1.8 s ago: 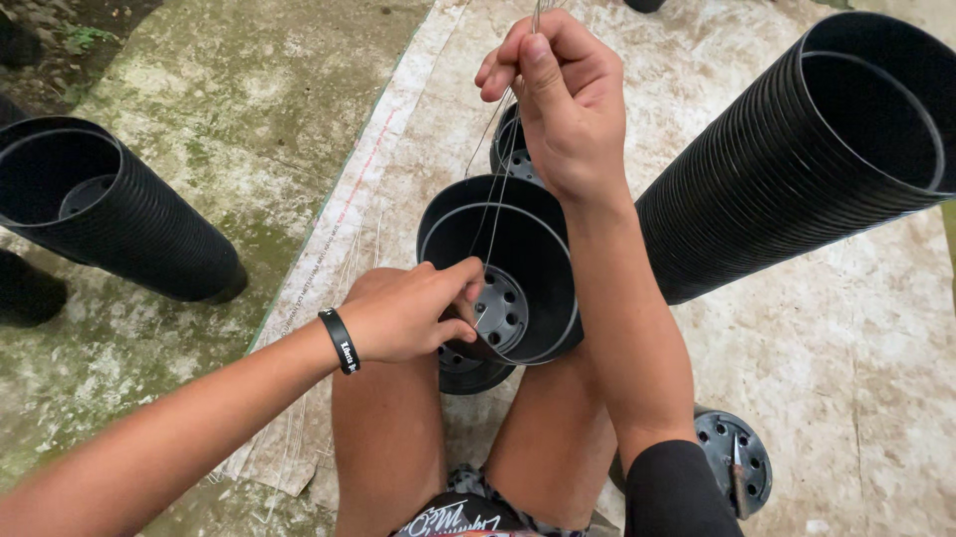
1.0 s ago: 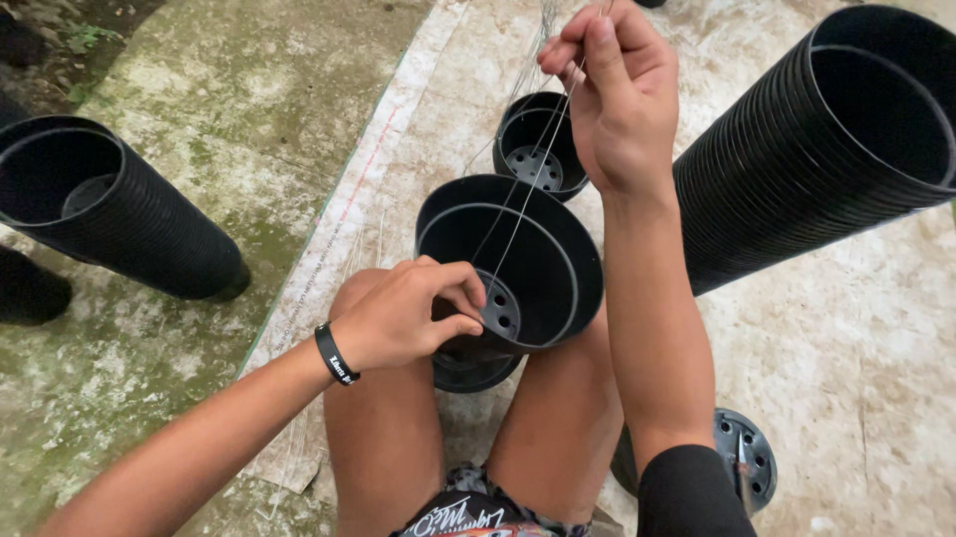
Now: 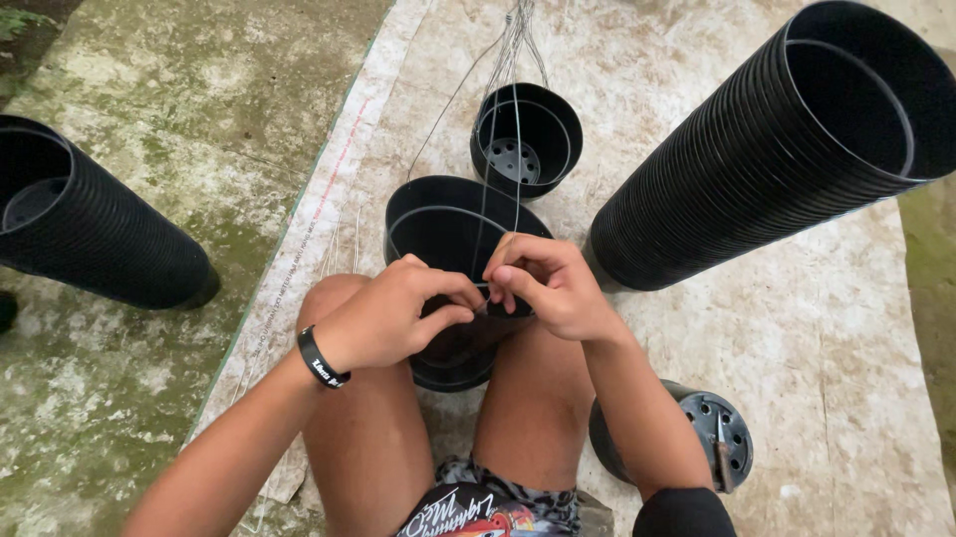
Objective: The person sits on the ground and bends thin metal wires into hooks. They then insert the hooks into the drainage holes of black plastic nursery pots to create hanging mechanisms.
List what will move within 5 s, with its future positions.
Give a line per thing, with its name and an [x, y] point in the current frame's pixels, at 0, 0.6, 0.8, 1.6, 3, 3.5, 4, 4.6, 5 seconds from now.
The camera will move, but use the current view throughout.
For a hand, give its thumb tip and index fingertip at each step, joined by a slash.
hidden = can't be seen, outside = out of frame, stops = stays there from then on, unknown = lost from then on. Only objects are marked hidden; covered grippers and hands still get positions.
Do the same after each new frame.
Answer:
black plastic nursery pot: [466, 261] [462, 261] [462, 262] [498, 269] [577, 170] [499, 329] [486, 236] [482, 263] [482, 264]
three-strand wire hanger: [500, 142] [485, 131] [457, 133] [485, 151] [496, 48] [606, 62] [521, 115] [571, 118] [576, 133]
left hand: [472, 315]/[475, 309] [468, 317]/[478, 309] [464, 331]/[478, 313] [482, 339]/[491, 327] [485, 169]/[478, 166] [410, 203]/[437, 153] [466, 234]/[442, 222] [504, 302]/[490, 288] [498, 290]/[496, 282]
right hand: [498, 271]/[494, 281] [490, 251]/[481, 262] [480, 249]/[474, 258] [534, 356]/[524, 345] [509, 239]/[507, 235] [632, 395]/[656, 386] [640, 208]/[636, 189] [514, 250]/[508, 250] [516, 252]/[510, 254]

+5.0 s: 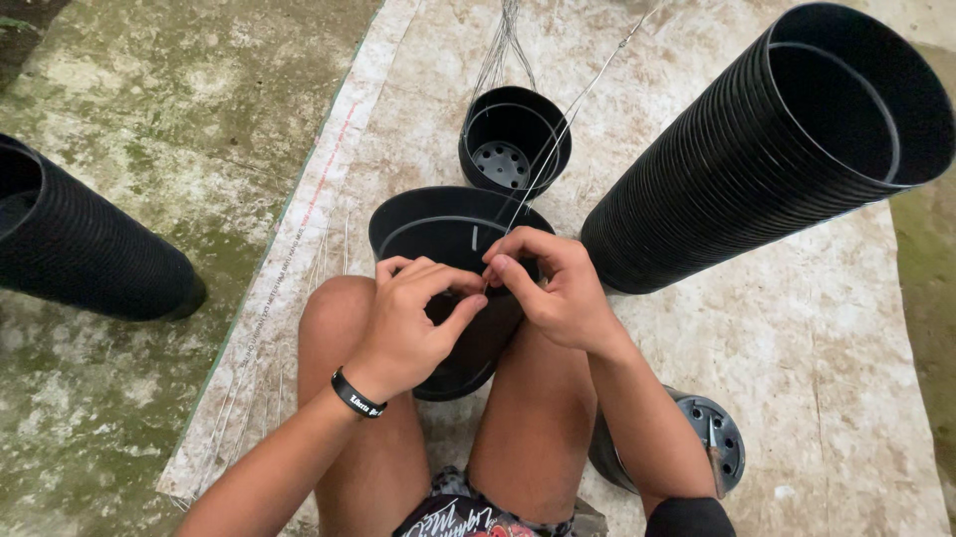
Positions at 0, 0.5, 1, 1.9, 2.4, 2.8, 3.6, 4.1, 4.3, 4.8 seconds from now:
black plastic nursery pot: [463, 276] [463, 280] [463, 284] [476, 275] [504, 200] [547, 132] [481, 167] [471, 297] [474, 290] [463, 294]
three-strand wire hanger: [556, 142] [541, 137] [545, 122] [563, 125] [577, 86] [527, 148] [355, 181] [382, 201] [387, 136] [428, 142]
left hand: [479, 302]/[477, 294] [478, 302]/[475, 306] [472, 313]/[475, 301] [475, 329]/[473, 319] [477, 221]/[467, 217] [466, 171]/[453, 151] [402, 166]/[397, 149] [436, 209]/[450, 203] [367, 84]/[423, 106] [410, 53]/[440, 88]
right hand: [497, 264]/[491, 265] [485, 259]/[484, 264] [477, 251]/[479, 259] [531, 339]/[532, 320] [517, 267]/[519, 259] [511, 220]/[511, 222] [454, 335]/[429, 304] [532, 372]/[536, 357] [509, 376]/[515, 358] [459, 384]/[464, 357]

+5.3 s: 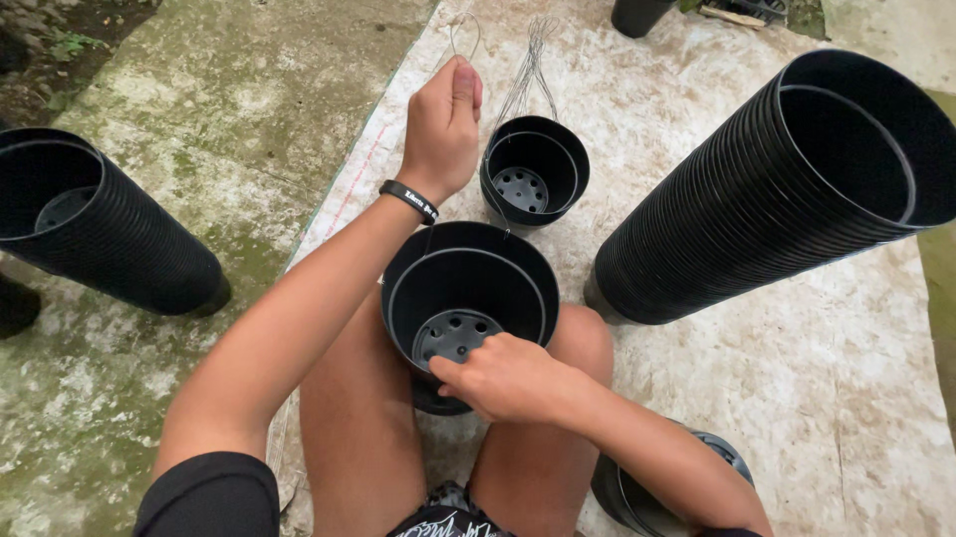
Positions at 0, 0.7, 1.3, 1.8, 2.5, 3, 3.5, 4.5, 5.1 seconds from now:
black plastic nursery pot: [469, 303] [470, 307] [536, 213] [582, 140] [545, 170] stops
three-strand wire hanger: [456, 142] [434, 143] [526, 78] [590, 51] [540, 78] hidden hidden hidden hidden
three-strand wire hanger: hidden hidden hidden hidden hidden hidden hidden [400, 267] [536, 150]
left hand: [465, 60]/[472, 105] [430, 35]/[442, 81] outside/[558, 11] [539, 30]/[537, 8] [545, 49]/[541, 40] unknown
right hand: [447, 395]/[456, 375] [462, 408]/[449, 389] [520, 312]/[520, 299] [564, 213]/[554, 204] [547, 235]/[537, 232] [519, 229]/[531, 233] [531, 280]/[533, 256] [536, 429]/[533, 435] [561, 117]/[552, 122]

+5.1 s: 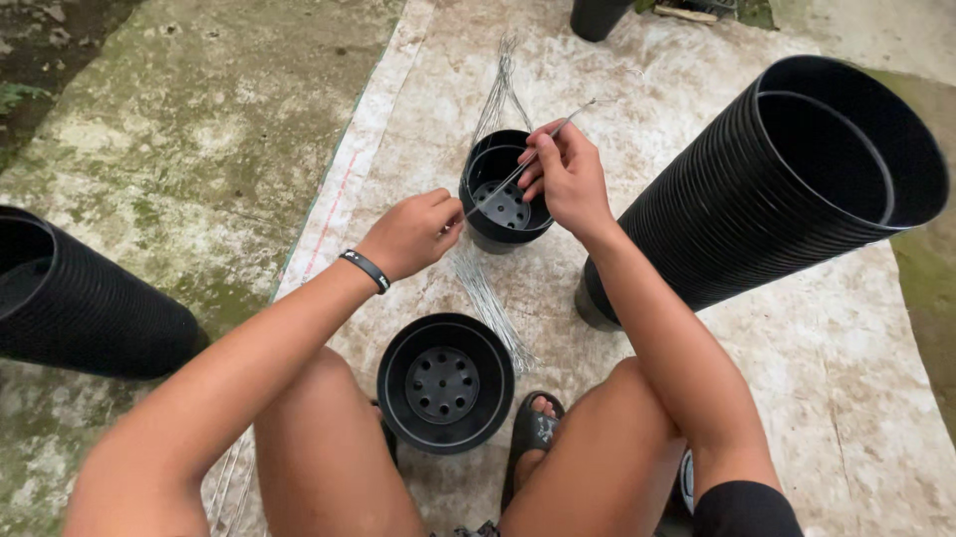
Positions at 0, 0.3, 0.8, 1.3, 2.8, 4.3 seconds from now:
three-strand wire hanger: [515, 173] [517, 223] [509, 269] [510, 274] [573, 255] [506, 281]
left hand: [464, 235]/[452, 223] [511, 215]/[510, 204] [504, 247]/[500, 245] [504, 265]/[499, 269] [503, 302]/[495, 313] [509, 255]/[506, 255]
right hand: [537, 139]/[528, 143] [524, 220]/[512, 225] [505, 269]/[502, 275] [515, 288]/[518, 301] [599, 203]/[598, 222] [511, 272]/[510, 285]

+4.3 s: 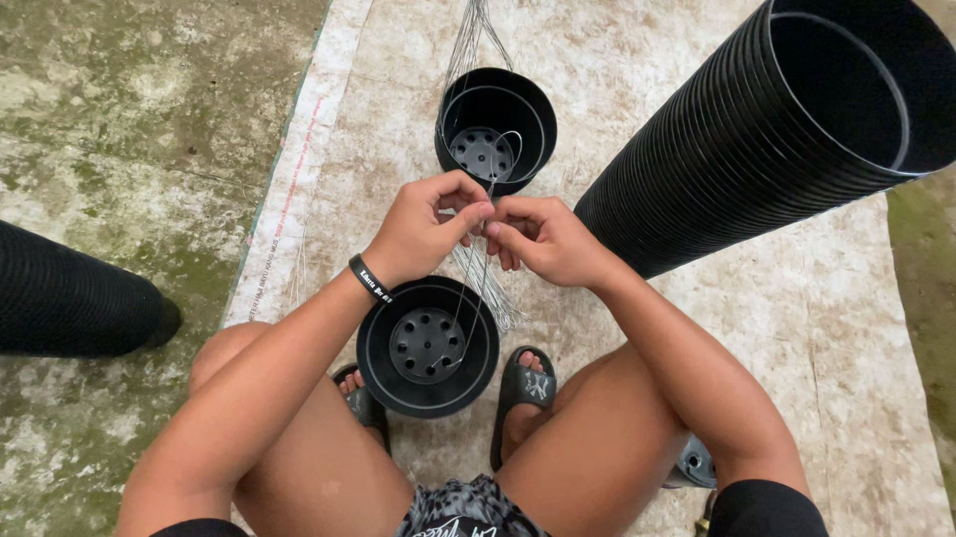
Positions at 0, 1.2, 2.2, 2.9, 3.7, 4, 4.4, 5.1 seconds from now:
three-strand wire hanger: [485, 239] [488, 233] [492, 227] [475, 229] [484, 253] [488, 262] [501, 277] [488, 240]
left hand: [487, 210]/[484, 209] [491, 234]/[487, 240] [475, 233]/[468, 237] [474, 211]/[489, 201] [487, 223]/[482, 217] [486, 224]/[487, 213] [494, 251]/[490, 243] [487, 230]/[493, 223]
right hand: [490, 229]/[490, 243] [497, 218]/[497, 228] [517, 225]/[526, 234] [504, 232]/[504, 241] [501, 227]/[500, 237] [505, 233]/[500, 246] [516, 254]/[514, 271] [513, 235]/[505, 246]

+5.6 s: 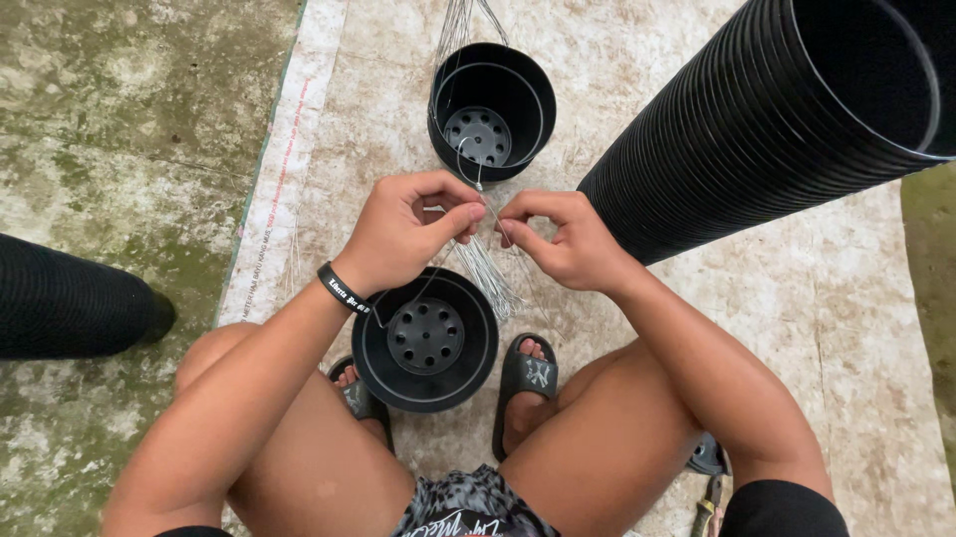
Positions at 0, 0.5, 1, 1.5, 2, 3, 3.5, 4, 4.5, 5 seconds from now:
three-strand wire hanger: [478, 221] [483, 218] [490, 225] [489, 223] [493, 230] [500, 225] [492, 220] [505, 218] [499, 218] [476, 201]
left hand: [476, 213]/[479, 209] [479, 211]/[471, 209] [495, 222]/[489, 221] [486, 224]/[476, 224] [489, 227]/[480, 221] [505, 225]/[501, 223] [502, 207]/[491, 212] [502, 217]/[506, 215] [497, 210]/[499, 212] [479, 190]/[472, 197]
right hand: [505, 229]/[503, 232] [506, 229]/[508, 230] [497, 220]/[498, 211] [497, 219]/[505, 208] [500, 225]/[498, 214] [512, 218]/[511, 213] [502, 194]/[512, 206] [516, 206]/[513, 206] [502, 221]/[510, 225] [496, 221]/[503, 220]

